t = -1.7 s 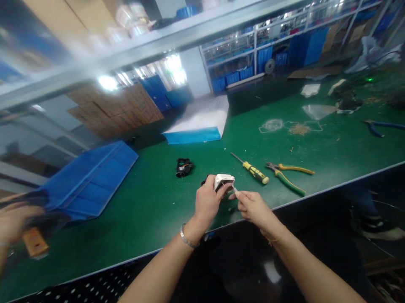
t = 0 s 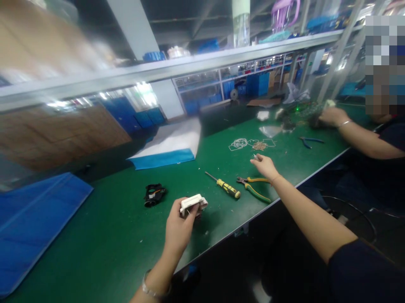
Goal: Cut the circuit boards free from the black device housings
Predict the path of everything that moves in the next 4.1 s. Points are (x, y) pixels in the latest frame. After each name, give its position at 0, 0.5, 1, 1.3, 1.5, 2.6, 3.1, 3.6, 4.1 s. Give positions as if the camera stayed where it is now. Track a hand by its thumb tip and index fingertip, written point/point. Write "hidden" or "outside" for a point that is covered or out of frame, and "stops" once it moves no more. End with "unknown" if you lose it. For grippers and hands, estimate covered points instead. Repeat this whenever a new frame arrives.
circuit board in white frame: (194, 205) (177, 206) (175, 200) (173, 200) (170, 200) (192, 246) (187, 239) (189, 240) (176, 237)
black device housing: (199, 210) (199, 210) (205, 216) (214, 218) (219, 211) (221, 202) (219, 205) (216, 208) (218, 208)
small gray pointed tool: (256, 157) (271, 165) stops
left hand: (197, 205)/(192, 201) (176, 200)/(176, 196) (167, 197)/(170, 189) (166, 199)/(166, 194) (165, 200)/(162, 199) (193, 261)/(202, 235) (192, 250)/(192, 223) (198, 252)/(199, 225) (205, 222)/(208, 211)
right hand: (251, 158)/(253, 157) (239, 191)/(240, 179) (191, 236)/(195, 199) (199, 233)/(200, 216) (211, 223)/(208, 210) (218, 213)/(218, 209) (219, 213)/(214, 204) (216, 220)/(209, 193) (251, 192)/(252, 180)

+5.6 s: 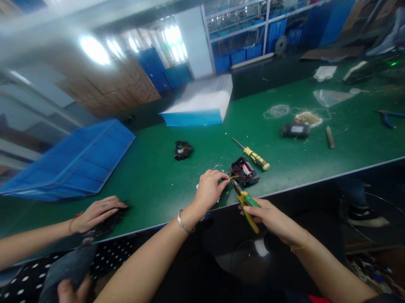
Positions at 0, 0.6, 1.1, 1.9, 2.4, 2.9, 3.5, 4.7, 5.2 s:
circuit board in white frame: (212, 194) (217, 198) (217, 198) (216, 199) (218, 198) (213, 195) (224, 193) (220, 191) (260, 174)
black device housing: (244, 173) (244, 173) (244, 173) (244, 173) (244, 173) (236, 172) (245, 148) (226, 148) (216, 153)
green and yellow cutting pliers: (245, 202) (245, 202) (246, 200) (244, 202) (280, 162) (294, 163) stops
left hand: (229, 182)/(229, 180) (229, 184)/(229, 184) (229, 186)/(229, 185) (228, 187)/(229, 187) (227, 180)/(223, 179) (226, 169)/(228, 177) (231, 171)/(230, 174) (226, 145)/(224, 139) (216, 147)/(214, 139)
right hand: (244, 206)/(241, 211) (244, 208)/(242, 210) (244, 207)/(239, 205) (240, 207)/(238, 194) (278, 168)/(285, 153) (236, 180)/(242, 161) (234, 157)/(238, 150) (219, 170)/(218, 172) (253, 144)/(244, 152)

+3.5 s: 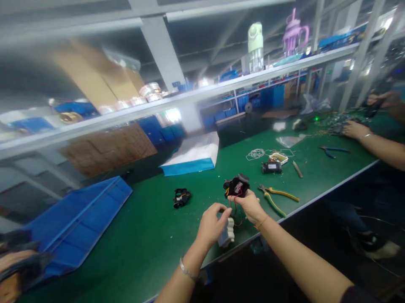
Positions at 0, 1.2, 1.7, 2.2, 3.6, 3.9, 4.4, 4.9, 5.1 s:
circuit board in white frame: (227, 233) (222, 230) (253, 207) (248, 207) (248, 213) (249, 210) (241, 218) (263, 228) (265, 231)
black device housing: (237, 187) (220, 190) (214, 196) (218, 198) (220, 198) (211, 197) (218, 199) (234, 202) (240, 208)
left hand: (229, 209)/(229, 212) (222, 186)/(220, 182) (214, 190)/(212, 183) (215, 189)/(211, 180) (224, 195)/(220, 185) (216, 192)/(209, 182) (222, 191)/(217, 184) (239, 198)/(239, 188) (242, 199)/(243, 189)
right hand: (229, 196)/(232, 189) (219, 209)/(219, 212) (241, 183)/(237, 191) (230, 205)/(229, 199) (233, 227)/(242, 232) (235, 219)/(244, 227) (243, 180)/(243, 191) (255, 185)/(268, 203) (261, 188)/(279, 208)

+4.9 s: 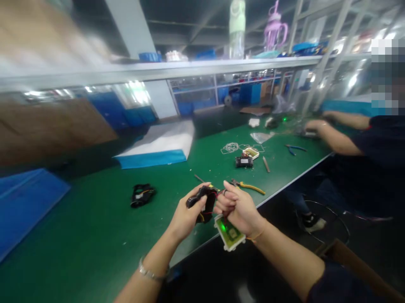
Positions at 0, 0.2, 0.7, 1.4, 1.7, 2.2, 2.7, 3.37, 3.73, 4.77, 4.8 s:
circuit board in white frame: (230, 231) (231, 236) (241, 233) (238, 246) (224, 254) hidden hidden (220, 248) (218, 262) (264, 263) (266, 263)
black device housing: (202, 203) (207, 210) (215, 211) (210, 205) (203, 208) (210, 208) (213, 212) (215, 208) (216, 210) stops
left hand: (207, 199)/(209, 187) (210, 201)/(213, 188) (218, 205)/(221, 192) (212, 203)/(216, 190) (206, 210)/(212, 200) (218, 209)/(213, 201) (219, 207)/(214, 202) (220, 209)/(216, 206) (222, 210)/(215, 206) (220, 208)/(214, 205) (219, 207)/(212, 205)
right hand: (225, 184)/(237, 203) (231, 188)/(247, 209) (238, 183)/(257, 204) (232, 194)/(245, 216) (224, 222)/(226, 241) (220, 238)/(221, 258) (230, 251)/(237, 261) (233, 215)/(233, 233) (221, 236)/(219, 260) (251, 236)/(245, 230) (247, 237)/(242, 225)

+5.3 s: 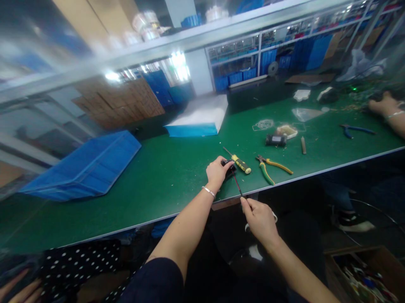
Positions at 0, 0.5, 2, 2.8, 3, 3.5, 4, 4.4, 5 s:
circuit board in white frame: (272, 218) (259, 217) hidden hidden hidden hidden hidden hidden hidden
black device housing: (228, 170) (229, 167) (206, 162) (139, 189) (111, 201) stops
black device housing: (276, 141) (276, 141) (276, 141) (276, 141) (273, 140) (283, 118) (218, 156) (207, 160) (196, 168)
circuit board in white frame: (287, 132) (287, 132) (287, 132) (287, 132) (287, 132) (281, 128) (230, 164) (221, 164) (231, 174)
left hand: (233, 162)/(225, 163) (235, 165)/(227, 166) (203, 151)/(203, 161) unknown
right hand: (242, 200)/(247, 215) (230, 203)/(234, 218) unknown

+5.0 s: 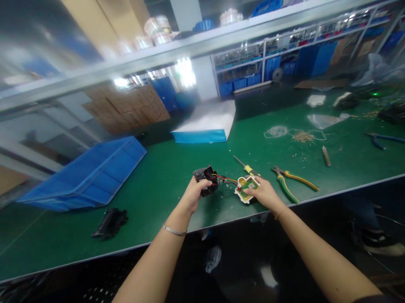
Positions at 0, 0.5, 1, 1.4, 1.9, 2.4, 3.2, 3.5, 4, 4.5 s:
green and yellow cutting pliers: (290, 181) (290, 181) (290, 181) (290, 181) (290, 181) (290, 181) (284, 176) (282, 179) (235, 205) (230, 203)
black device housing: (206, 179) (209, 185) (211, 187) (207, 181) (210, 186) (208, 187) (206, 189) (206, 192) (206, 196) (207, 195)
circuit board in white frame: (247, 189) (254, 174) (247, 199) (247, 197) (247, 184) stops
left hand: (212, 181)/(210, 170) (210, 185)/(212, 178) (213, 181)/(216, 184) (209, 177)/(212, 177) (218, 188)/(211, 180) (219, 196)/(210, 181) (214, 202)/(211, 179) (214, 205)/(212, 184) (211, 208)/(209, 188) (211, 209)/(209, 188)
right hand: (245, 189)/(244, 179) (258, 178)/(254, 169) (249, 212)/(249, 199) (246, 203)/(242, 182) (255, 192)/(245, 186) (232, 205)/(224, 198) (281, 183)/(290, 169) (281, 181)/(275, 177) (229, 196)/(226, 203) (225, 195)/(223, 204)

